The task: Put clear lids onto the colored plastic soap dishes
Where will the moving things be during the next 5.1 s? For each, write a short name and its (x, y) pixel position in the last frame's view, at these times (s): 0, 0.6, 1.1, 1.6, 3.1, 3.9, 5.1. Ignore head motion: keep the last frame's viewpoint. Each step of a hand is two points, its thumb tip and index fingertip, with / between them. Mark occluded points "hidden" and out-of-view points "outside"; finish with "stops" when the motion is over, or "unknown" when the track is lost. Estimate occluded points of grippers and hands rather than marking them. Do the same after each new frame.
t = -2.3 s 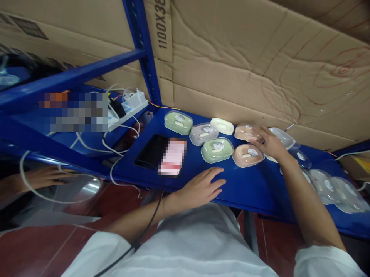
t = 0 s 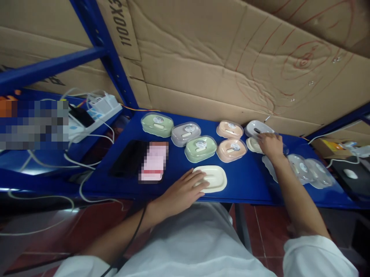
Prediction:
gray slotted soap dish tray: (258, 129) (209, 176) (206, 175) (207, 178) (208, 176) (208, 176) (205, 174)
clear lid with sticker: hidden (270, 133) (270, 133) (270, 133) (275, 137) (267, 139) (204, 171)
left hand: (203, 193)/(210, 186) (201, 194)/(210, 178) (203, 196)/(206, 183) (204, 194)/(207, 182) (203, 194)/(207, 183) (203, 194)/(207, 183) (201, 191)/(202, 167)
right hand: (259, 140)/(259, 137) (226, 189)/(214, 183) (220, 191)/(207, 190) (261, 146)/(260, 136) (271, 137)/(273, 133) (278, 132)/(272, 126) (208, 190)/(200, 181)

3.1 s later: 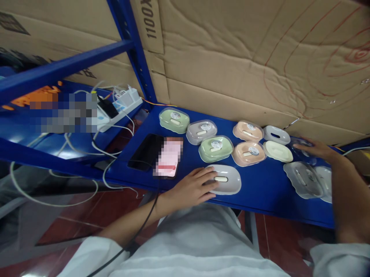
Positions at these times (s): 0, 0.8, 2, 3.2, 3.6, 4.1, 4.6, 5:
gray slotted soap dish tray: (223, 179) (223, 179) (220, 178) (219, 180) (220, 180) (228, 124) (223, 124) (223, 124)
clear lid with sticker: (302, 144) (300, 147) (221, 176) (219, 178) (221, 179) (229, 121) (224, 122) (224, 122)
cream soap dish base: (278, 152) (278, 152) (278, 152) (278, 152) (278, 152) (278, 152) (278, 152) (290, 152)
left hand: (214, 196)/(219, 185) (215, 196)/(219, 185) (213, 193)/(216, 169) (213, 195)/(219, 168) (213, 194)/(219, 170) (212, 187)/(219, 175) (210, 186)/(217, 175) (214, 191)/(222, 174)
right hand: (294, 142)/(297, 138) (308, 139)/(301, 131) (220, 193)/(213, 183) (220, 195)/(216, 179) (223, 195)/(223, 174) (228, 131)/(231, 116) (276, 151)/(275, 147) (275, 159)/(276, 158)

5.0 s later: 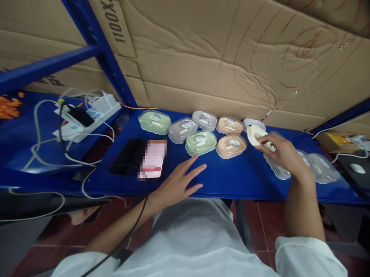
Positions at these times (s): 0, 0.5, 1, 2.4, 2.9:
cream soap dish base: (260, 138) (207, 168) (203, 167) (206, 169) hidden
gray slotted soap dish tray: (254, 124) (254, 124) (269, 108) (209, 169) (204, 174)
clear lid with sticker: (271, 138) (271, 138) (271, 138) (279, 124) (203, 170)
left hand: (200, 184)/(206, 167) (200, 185)/(204, 170) (198, 182)/(200, 172) (198, 182)/(202, 164) (199, 186)/(198, 155)
right hand: (252, 147)/(254, 146) (233, 146)/(228, 146) (262, 123)/(267, 118) (268, 135)/(281, 117) (204, 185)/(198, 164)

